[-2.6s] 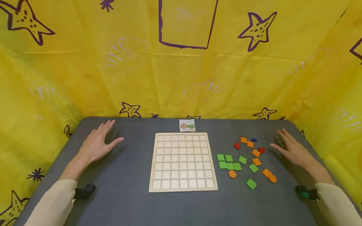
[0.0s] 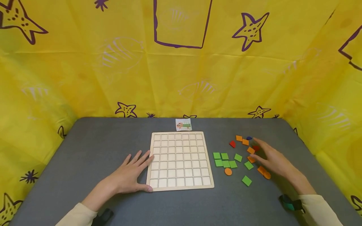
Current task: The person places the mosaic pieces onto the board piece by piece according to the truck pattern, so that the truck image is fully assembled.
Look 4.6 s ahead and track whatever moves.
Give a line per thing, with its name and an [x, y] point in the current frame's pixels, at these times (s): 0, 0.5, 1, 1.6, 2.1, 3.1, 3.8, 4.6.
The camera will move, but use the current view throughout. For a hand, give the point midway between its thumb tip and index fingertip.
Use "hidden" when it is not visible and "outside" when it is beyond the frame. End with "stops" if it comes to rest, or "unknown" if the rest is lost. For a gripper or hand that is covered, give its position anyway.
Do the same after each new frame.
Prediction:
green square tile: [225, 156] [225, 156] [225, 156] [225, 156] [225, 156] [224, 157] [221, 156] [211, 155]
right hand: [252, 148] [244, 151] [233, 156] [224, 157] [224, 158] [223, 158] [220, 157] [210, 155]

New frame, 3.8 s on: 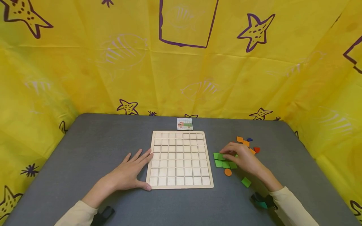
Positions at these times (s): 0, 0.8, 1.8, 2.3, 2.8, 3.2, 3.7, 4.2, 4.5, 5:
green square tile: [222, 157] [212, 155] [203, 156] stops
right hand: [221, 157] [210, 155] [201, 156] [200, 157] [201, 157] [207, 155] [218, 152] [227, 150] [233, 151] [236, 156]

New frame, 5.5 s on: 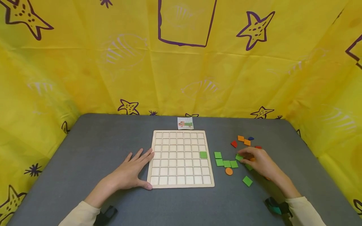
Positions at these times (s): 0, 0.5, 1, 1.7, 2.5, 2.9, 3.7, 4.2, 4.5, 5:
green square tile: [239, 158] [239, 157] [237, 157] [233, 156] [221, 156] [215, 157] [204, 162] stops
right hand: [238, 160] [237, 158] [236, 157] [231, 155] [219, 155] [213, 157] [202, 162] [201, 162] [202, 164] [204, 162]

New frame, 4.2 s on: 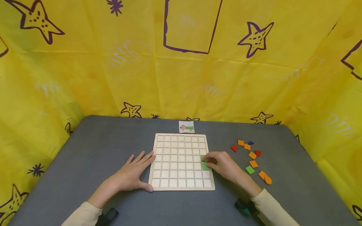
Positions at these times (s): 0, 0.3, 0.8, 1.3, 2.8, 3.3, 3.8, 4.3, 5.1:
green square tile: hidden hidden hidden hidden [219, 158] [213, 157] [203, 157] [197, 158] [197, 157]
right hand: [202, 165] [203, 166] [205, 164] [211, 162] [217, 157] [211, 156] [201, 156] [194, 156] [193, 157]

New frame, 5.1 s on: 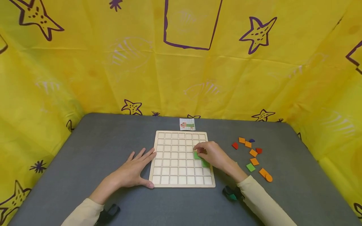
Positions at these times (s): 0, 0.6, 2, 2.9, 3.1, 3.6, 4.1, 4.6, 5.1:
green square tile: [220, 164] [220, 164] [220, 164] [220, 163] [220, 162] [218, 159] [212, 158] [205, 159] [199, 160]
right hand: [193, 154] [197, 153] [218, 165] [218, 160] [218, 160] [216, 158] [210, 157] [203, 157] [196, 159]

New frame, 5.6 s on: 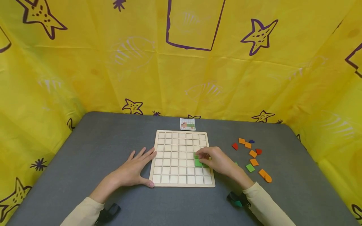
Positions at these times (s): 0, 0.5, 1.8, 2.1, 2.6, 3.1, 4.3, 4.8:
green square tile: [235, 164] [235, 164] [235, 164] [235, 164] [235, 164] [235, 166] [234, 161] [227, 158]
right hand: [195, 160] [195, 161] [215, 158] [221, 159] [230, 162] [233, 166] [233, 159] [227, 157]

